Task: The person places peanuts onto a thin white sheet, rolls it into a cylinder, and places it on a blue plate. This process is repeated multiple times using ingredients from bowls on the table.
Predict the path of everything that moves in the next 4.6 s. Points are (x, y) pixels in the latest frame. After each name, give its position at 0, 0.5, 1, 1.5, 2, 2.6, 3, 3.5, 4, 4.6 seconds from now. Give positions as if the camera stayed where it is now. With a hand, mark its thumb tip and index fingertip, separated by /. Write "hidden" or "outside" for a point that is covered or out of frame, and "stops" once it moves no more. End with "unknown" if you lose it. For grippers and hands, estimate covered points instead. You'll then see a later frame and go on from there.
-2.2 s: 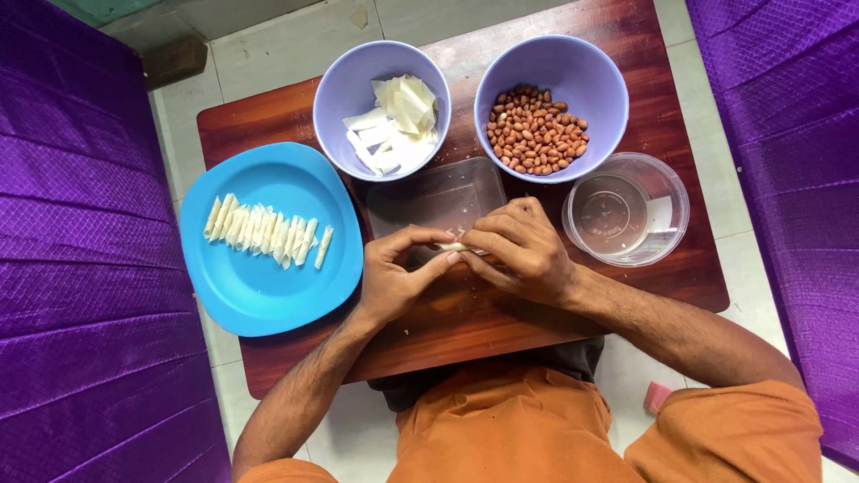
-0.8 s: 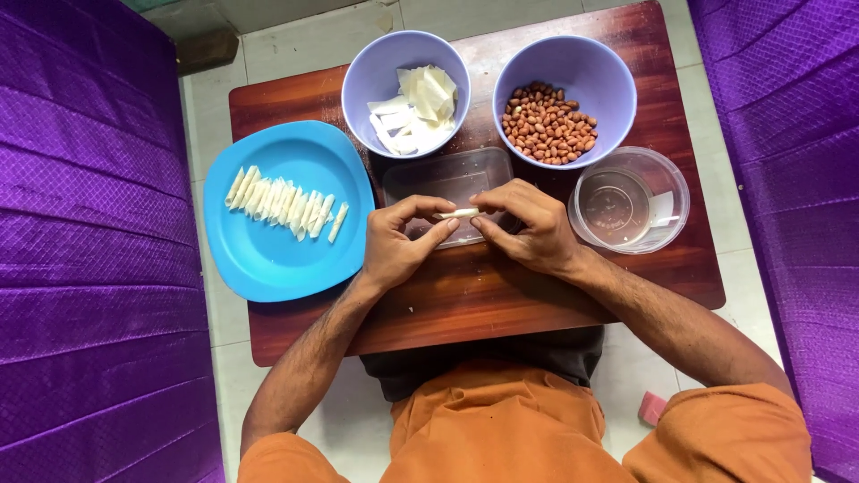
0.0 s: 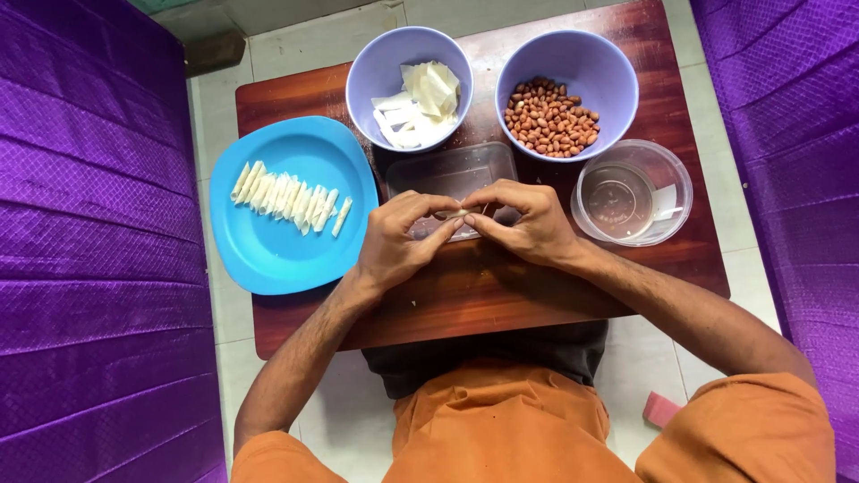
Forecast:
rolled white wrapper: (459, 213) (370, 230) (326, 219) (329, 222) (330, 214) (328, 214) (329, 214) hidden hidden (353, 226)
left hand: (457, 218)/(459, 210) (360, 239)/(357, 231) (308, 227)/(300, 219) (306, 225)/(297, 218) (305, 225)/(292, 221) (309, 223)/(293, 222) (307, 223)/(293, 221) (301, 216)/(296, 223) (384, 126)/(371, 86) (381, 114)/(392, 69)
right hand: (469, 215)/(463, 206) (380, 232)/(367, 224) (306, 204)/(320, 207) (293, 204)/(312, 204) (323, 201)/(316, 199) (315, 200)/(318, 197) (326, 205)/(320, 197) (343, 201)/(338, 200) (450, 92)/(433, 78) (439, 115)/(427, 114)

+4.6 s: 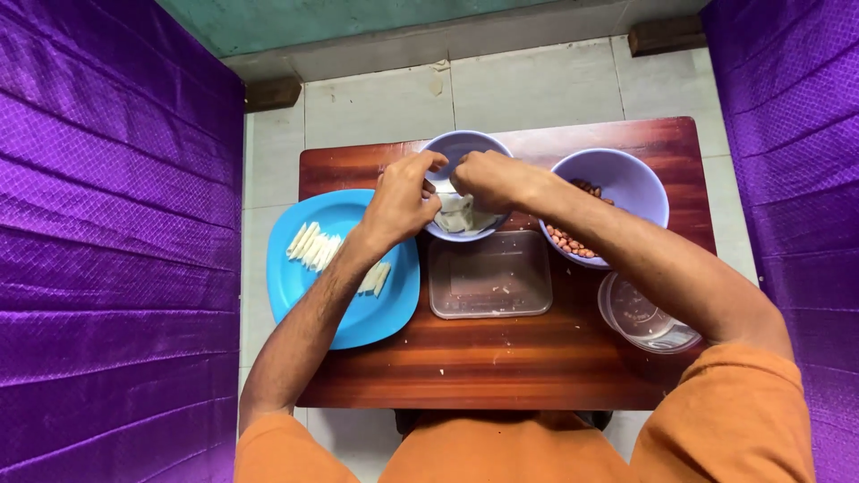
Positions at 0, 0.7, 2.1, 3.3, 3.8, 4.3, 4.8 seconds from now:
thin white wrapper sheet: (446, 189) (460, 177) (465, 178) (510, 287) (499, 295) (499, 300) (499, 307)
left hand: (428, 199)/(445, 163) (444, 197)/(449, 197) (451, 178)/(449, 158) (511, 285)/(508, 283) (503, 295)/(491, 269) (503, 302)/(499, 271) (499, 299)/(497, 273)
right hand: (480, 199)/(469, 196) (489, 183)/(478, 174) (467, 192)/(462, 171) (518, 288)/(515, 266) (507, 295)/(500, 285) (507, 287)/(504, 293) (507, 291)/(513, 306)

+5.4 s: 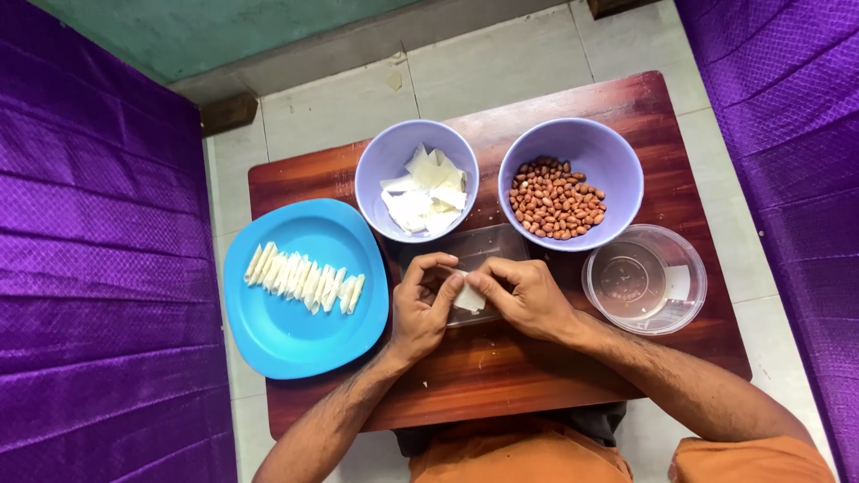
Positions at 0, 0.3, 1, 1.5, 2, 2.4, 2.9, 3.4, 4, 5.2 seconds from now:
thin white wrapper sheet: (468, 293) (472, 277) (463, 274) (458, 266) (465, 273) (467, 285) (458, 283) (468, 295) (465, 283) (464, 292)
left hand: (462, 277)/(456, 261) (470, 286)/(453, 258) (459, 285)/(444, 263) (457, 282)/(432, 257) (459, 283)/(442, 257) (467, 288)/(454, 263) (465, 289)/(460, 266) (474, 296)/(470, 294) (458, 285)/(460, 292) (455, 285)/(455, 286)
right hand: (471, 272)/(478, 296) (480, 261)/(474, 280) (484, 282)/(470, 273) (468, 291)/(462, 281) (465, 282)/(463, 267) (462, 279)/(456, 278) (468, 282)/(467, 279) (469, 278)/(465, 281) (473, 278)/(470, 277) (463, 284)/(461, 286)

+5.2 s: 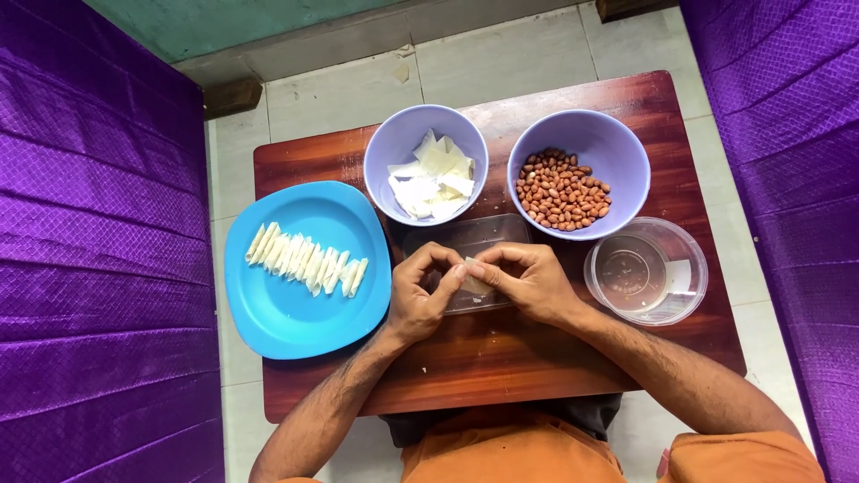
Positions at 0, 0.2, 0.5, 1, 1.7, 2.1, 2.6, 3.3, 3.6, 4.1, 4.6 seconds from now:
thin white wrapper sheet: (472, 276) (465, 267) (479, 265) (466, 267) (461, 253) (466, 259) (462, 256) (472, 257) (481, 259) stops
left hand: (464, 269)/(463, 271) (448, 259)/(451, 263) (471, 275)/(467, 274) (459, 259)/(460, 260) (460, 268)/(449, 240) (470, 271)/(433, 216) (464, 266)/(417, 210) (457, 262)/(421, 216) (466, 266)/(438, 225) (459, 265)/(454, 252) (475, 276)/(472, 263)
right hand: (473, 269)/(470, 271) (478, 265)/(476, 261) (484, 250)/(483, 250) (474, 270)/(470, 254) (477, 279)/(467, 268) (478, 288)/(468, 252) (487, 269)/(483, 239) (487, 261)/(489, 232) (481, 269)/(483, 226) (492, 247)/(485, 223) (491, 246)/(482, 227)

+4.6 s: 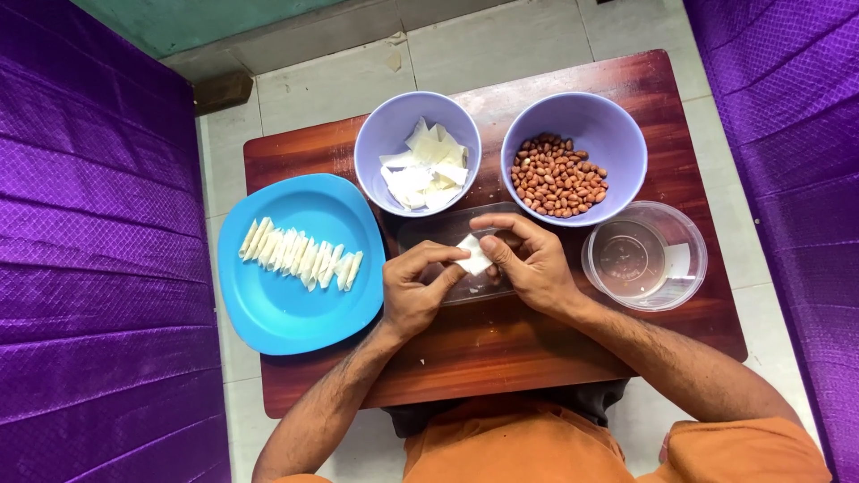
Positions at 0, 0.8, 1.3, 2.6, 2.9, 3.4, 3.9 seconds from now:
right hand: (484, 237)/(475, 219) (476, 259)/(471, 251) (463, 275)/(462, 266) (482, 256)/(467, 248) (483, 258)/(463, 251) (494, 250)/(474, 250) (485, 255)/(471, 249)

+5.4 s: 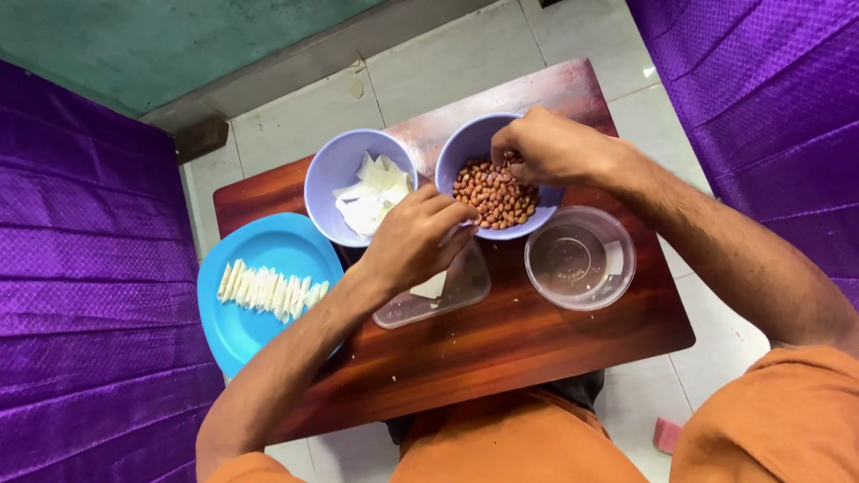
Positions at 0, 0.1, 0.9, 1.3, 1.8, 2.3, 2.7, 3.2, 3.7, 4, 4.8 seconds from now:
thin white wrapper sheet: (429, 284) (429, 284) (429, 284) (429, 284) (429, 284) (429, 284) (431, 277) (432, 268) stops
pinch of peanuts: hidden hidden hidden hidden (479, 175) (437, 273) hidden hidden hidden hidden hidden
left hand: (470, 225)/(473, 216) (475, 216)/(478, 203) (497, 177)/(494, 176) (488, 153)/(486, 154) (465, 172)/(469, 170) (426, 270)/(423, 270) (427, 305)/(421, 296) (420, 295)/(416, 292) (417, 289)/(416, 288) stops
right hand: (514, 174)/(499, 168) (517, 170)/(499, 163) (526, 161)/(512, 157) (517, 159)/(520, 166) (492, 177)/(482, 185) (452, 276)/(442, 272) (443, 296)/(442, 294) (438, 293)/(433, 290) (435, 292)/(429, 285) stops

